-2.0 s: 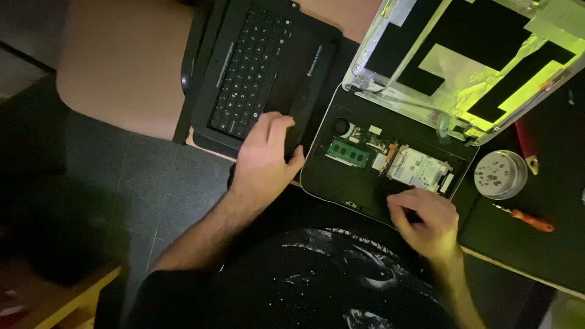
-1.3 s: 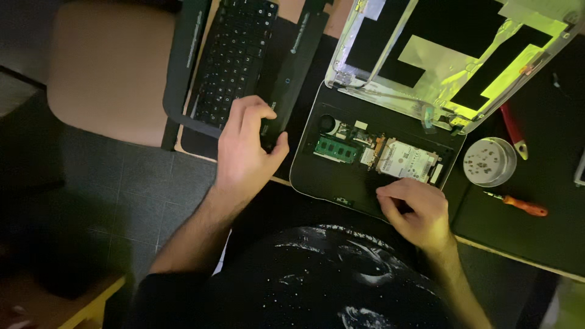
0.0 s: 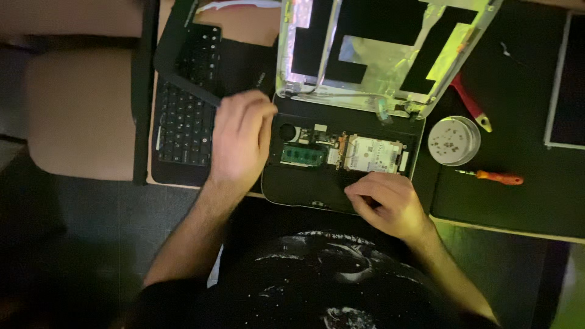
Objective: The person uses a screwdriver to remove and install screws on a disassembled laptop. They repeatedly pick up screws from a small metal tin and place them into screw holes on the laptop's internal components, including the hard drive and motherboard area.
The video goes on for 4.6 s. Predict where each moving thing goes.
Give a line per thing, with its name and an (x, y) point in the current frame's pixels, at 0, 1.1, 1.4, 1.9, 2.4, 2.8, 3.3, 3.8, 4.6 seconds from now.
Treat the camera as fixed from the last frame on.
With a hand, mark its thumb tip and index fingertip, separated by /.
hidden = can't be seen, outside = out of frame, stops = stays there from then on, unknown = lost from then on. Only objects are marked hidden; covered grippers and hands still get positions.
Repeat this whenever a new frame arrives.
black laptop screen bezel: (201, 91) (213, 103) stops
orange-handled screwdriver: (492, 176) (484, 186) (501, 178) (487, 159) (481, 180) (495, 175) (505, 164) (517, 173) (520, 173)
round metal screw tin: (454, 141) (454, 141) (454, 141) (453, 142) (444, 161) stops
left hand: (269, 112)/(274, 113) (299, 161)/(297, 169) (299, 157)/(295, 170) (297, 154)/(295, 164) (297, 153)/(291, 165) (299, 152)/(295, 161) (296, 150)/(290, 167) (301, 148)/(295, 167) (422, 214)/(443, 180)
right hand: (348, 193)/(347, 193) (484, 188)/(491, 183) (467, 173)/(493, 175) (432, 159)/(484, 152) (419, 187)/(477, 176) (497, 177)/(500, 171) (503, 161)/(514, 159) (507, 168)/(525, 159) (505, 166)/(528, 165)

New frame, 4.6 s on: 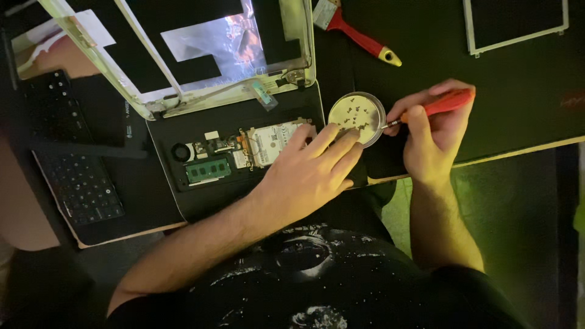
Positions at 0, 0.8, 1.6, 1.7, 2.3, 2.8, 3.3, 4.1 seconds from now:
orange-handled screwdriver: (430, 108) (423, 111) (400, 125) (400, 125) (406, 124) (405, 125) (403, 125) (392, 130)
right hand: (413, 105)/(433, 96) (406, 110)/(426, 99) (382, 120)/(403, 116) (383, 121)/(402, 117) (392, 120)/(410, 116) (391, 121)/(409, 116) (389, 120)/(407, 118) (374, 125)/(391, 123)

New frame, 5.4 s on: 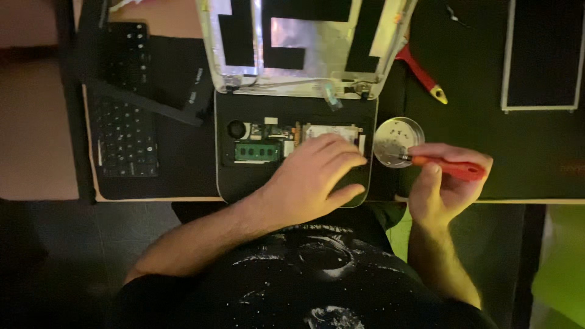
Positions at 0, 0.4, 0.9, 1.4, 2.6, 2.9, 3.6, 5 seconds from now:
orange-handled screwdriver: (441, 165) (372, 163) (360, 167) (359, 169) (358, 162) (312, 155) (240, 149) hidden
left hand: (364, 190)/(364, 162) (313, 171)/(317, 149) (305, 167)/(309, 149) (307, 166)/(307, 161) (286, 169)/(275, 152) (232, 179)/(210, 169) (232, 191)/(220, 175) (228, 187)/(221, 177)
right hand: (432, 163)/(449, 155) (373, 167)/(394, 153) (357, 171)/(380, 161) (351, 170)/(373, 165) (342, 165)/(369, 155) (292, 159)/(317, 143) (225, 159)/(225, 134) (201, 174)/(218, 163)

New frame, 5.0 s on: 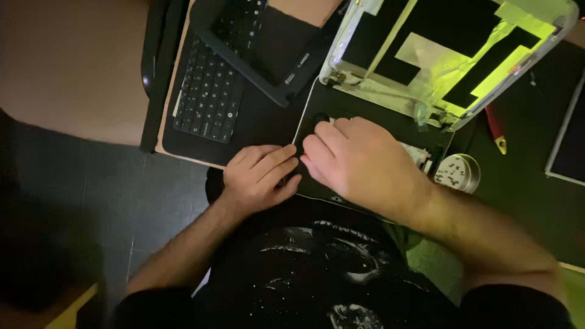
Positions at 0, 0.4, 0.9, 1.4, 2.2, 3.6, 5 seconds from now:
right hand: (305, 157)/(319, 150) (325, 144)/(314, 147) (329, 148)/(328, 155) (310, 142)/(323, 152) (320, 148)/(322, 154) (315, 148)/(310, 150) (425, 232)/(434, 220)

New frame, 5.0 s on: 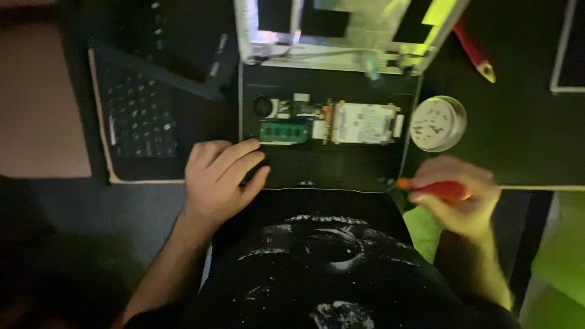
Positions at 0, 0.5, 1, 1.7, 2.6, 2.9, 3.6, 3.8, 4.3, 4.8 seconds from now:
orange-handled screwdriver: (431, 188) (511, 135) (497, 133) (484, 132) (502, 129) (508, 131) stops
left hand: (268, 163)/(262, 156) (282, 143)/(268, 154) (368, 159)/(356, 163) (365, 154)/(356, 164) (363, 161)/(351, 162) (375, 158)/(365, 160) (423, 114)/(429, 116) (428, 114)/(429, 116) (434, 123)/(430, 120) (442, 123)/(432, 118)
right hand: (411, 199)/(419, 184) (503, 132)/(498, 127) (473, 121)/(504, 125) (457, 123)/(484, 128) (483, 120)/(510, 122) (492, 129)/(519, 124) (492, 132)/(524, 126) stops

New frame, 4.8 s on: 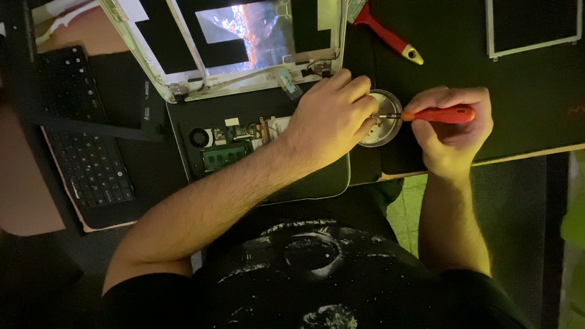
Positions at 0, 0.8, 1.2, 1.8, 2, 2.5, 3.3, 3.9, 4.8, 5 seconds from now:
orange-handled screwdriver: (430, 114) (427, 116) (428, 115) (431, 115) (437, 112) (387, 147) (278, 155) stops
left hand: (375, 115)/(363, 113) (366, 115)/(364, 110) (367, 112)/(365, 107) (369, 123)/(369, 104) (357, 134)/(358, 109) (234, 175)/(232, 179) (237, 186)/(235, 190) (233, 186)/(227, 193) stops
right hand: (414, 114)/(445, 105) (409, 113)/(436, 106) (408, 112)/(432, 106) (413, 115)/(436, 107) (424, 107)/(449, 104) (382, 151)/(387, 136) (260, 161)/(272, 146) (258, 164)/(272, 149) (258, 161)/(267, 149) (261, 159)/(269, 148)

